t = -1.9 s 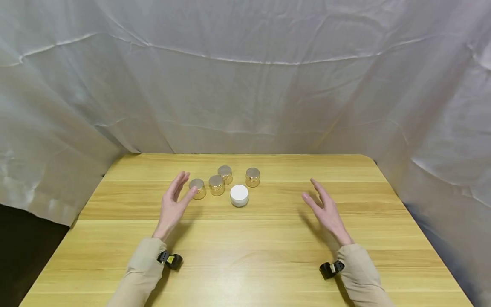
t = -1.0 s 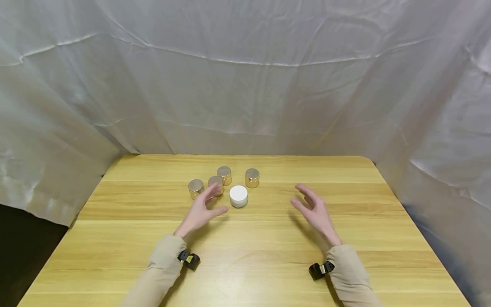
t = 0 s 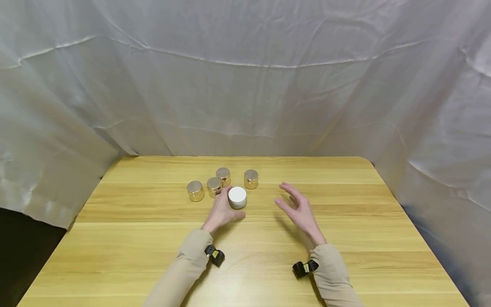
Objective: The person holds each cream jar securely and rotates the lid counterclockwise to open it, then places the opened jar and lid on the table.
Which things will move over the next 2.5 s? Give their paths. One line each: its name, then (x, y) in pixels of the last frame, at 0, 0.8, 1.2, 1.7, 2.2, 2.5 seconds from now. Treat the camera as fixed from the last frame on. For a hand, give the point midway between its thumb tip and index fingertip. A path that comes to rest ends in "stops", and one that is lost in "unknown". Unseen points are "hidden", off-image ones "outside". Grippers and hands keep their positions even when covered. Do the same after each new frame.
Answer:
white round jar lid: (237, 195) (238, 196) (239, 196) (241, 196) (245, 196) (248, 198)

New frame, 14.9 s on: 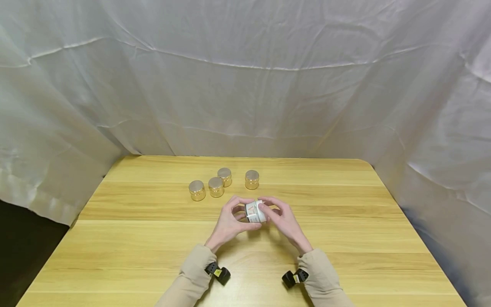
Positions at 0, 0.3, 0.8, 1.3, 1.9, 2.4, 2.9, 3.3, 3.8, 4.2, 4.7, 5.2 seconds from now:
white round jar lid: (262, 211) (262, 211) (262, 210) (261, 209) (262, 211) (262, 210) (263, 210) (262, 209) (262, 210) (262, 209) (266, 205) (270, 203)
right hand: (261, 203) (261, 205) (261, 205) (261, 205) (261, 204) (261, 205) (262, 206) (262, 206) (261, 206) (262, 205) (265, 200) (272, 196)

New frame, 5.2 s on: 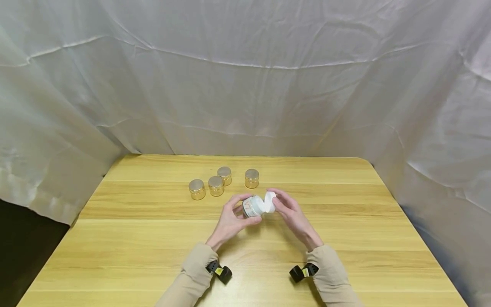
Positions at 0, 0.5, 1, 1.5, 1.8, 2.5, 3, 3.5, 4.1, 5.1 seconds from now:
frosted cream jar with label: (253, 206) (255, 206) (256, 205) (258, 204) (259, 204) (263, 203) (268, 197) (277, 191) (288, 186) (300, 187)
white round jar lid: (270, 202) (279, 200) (297, 201) (309, 205) (312, 210) (313, 211) (308, 209) stops
left hand: (258, 207) (260, 207) (261, 206) (263, 205) (264, 205) (269, 202) (273, 196) (281, 191) (292, 186) (303, 187)
right hand: (272, 195) (282, 195) (299, 198) (312, 205) (313, 208) (313, 212) (309, 211) (309, 208) (311, 206) (312, 206)

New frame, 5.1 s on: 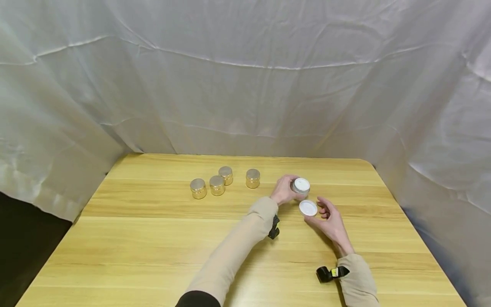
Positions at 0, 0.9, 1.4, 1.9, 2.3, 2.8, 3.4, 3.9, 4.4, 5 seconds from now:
left hand: (304, 188) (307, 190) (307, 191) (306, 189) (304, 188) (301, 187) (282, 191) (261, 194) (243, 192) (235, 196)
right hand: (313, 207) (313, 207) (314, 207) (314, 207) (314, 207) (314, 205) (314, 203) (311, 203) (298, 198) (274, 186)

